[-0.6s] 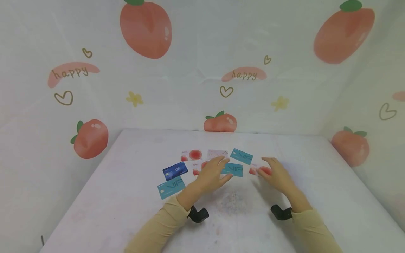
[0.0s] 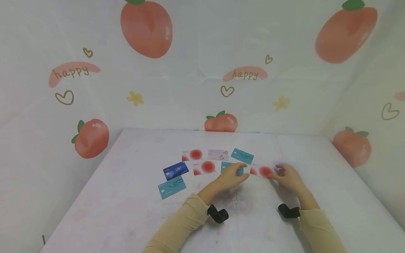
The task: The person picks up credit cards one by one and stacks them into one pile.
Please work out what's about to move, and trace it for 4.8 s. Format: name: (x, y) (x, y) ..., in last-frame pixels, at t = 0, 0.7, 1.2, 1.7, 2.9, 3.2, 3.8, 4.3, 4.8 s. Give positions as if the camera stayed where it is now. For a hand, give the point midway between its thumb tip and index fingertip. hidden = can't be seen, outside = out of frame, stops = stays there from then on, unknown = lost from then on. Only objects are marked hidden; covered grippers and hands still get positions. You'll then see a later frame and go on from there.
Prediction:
white card with red circle: (261, 171) (263, 171) (263, 171) (263, 172) (256, 168) (254, 168) (247, 170) (240, 171) (236, 172)
left hand: (248, 171) (253, 168) (253, 169) (254, 169) (245, 169) (242, 168) (236, 170) (228, 171) (224, 172)
right hand: (272, 173) (271, 176) (271, 176) (271, 176) (265, 171) (263, 171) (256, 172) (249, 172) (245, 173)

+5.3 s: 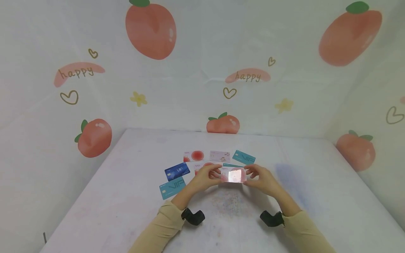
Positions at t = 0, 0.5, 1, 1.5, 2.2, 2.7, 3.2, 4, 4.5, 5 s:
white card with red circle: (234, 175) (229, 177) (224, 180) (221, 183) (221, 186) stops
left hand: (221, 175) (217, 177) (212, 180) (210, 183) (208, 188) stops
right hand: (242, 176) (238, 179) (234, 181) (230, 184) (230, 188) (230, 190) (230, 191) (230, 192) (230, 191) (233, 185)

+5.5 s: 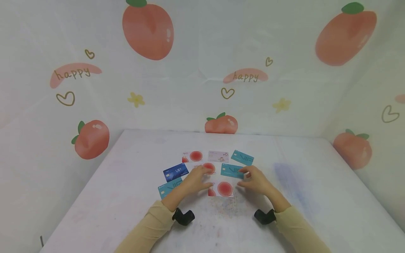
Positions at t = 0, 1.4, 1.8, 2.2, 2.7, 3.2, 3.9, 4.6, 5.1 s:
left hand: (211, 179) (222, 170) stops

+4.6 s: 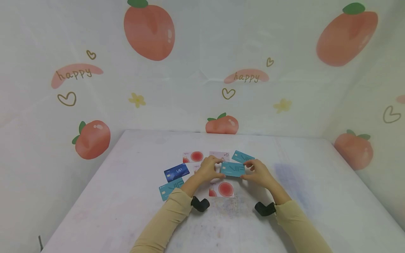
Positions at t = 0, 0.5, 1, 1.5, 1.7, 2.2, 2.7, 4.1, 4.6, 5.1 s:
teal VIP card: (233, 169) (232, 169) (229, 169) (227, 170) (226, 171) (224, 172) (222, 175) (221, 182) (221, 184) (221, 186)
left hand: (223, 170) (221, 169) (218, 170) (216, 171) (215, 172) (212, 174) (212, 176) (210, 184) (210, 185) (210, 187)
right hand: (241, 172) (240, 172) (239, 171) (237, 171) (235, 172) (233, 174) (231, 177) (229, 184) (230, 186) (230, 188)

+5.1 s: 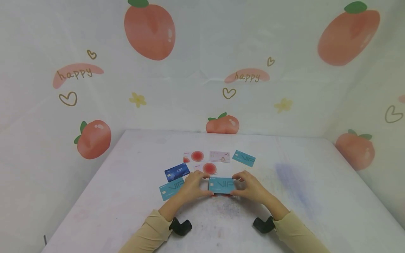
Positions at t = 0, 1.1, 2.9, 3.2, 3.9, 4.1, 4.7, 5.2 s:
left hand: (210, 187) (211, 190) (211, 190) (211, 190) (211, 190) (211, 189) (213, 178) (220, 169)
right hand: (230, 188) (230, 190) (230, 192) (230, 192) (230, 192) (231, 190) (238, 177) (247, 171)

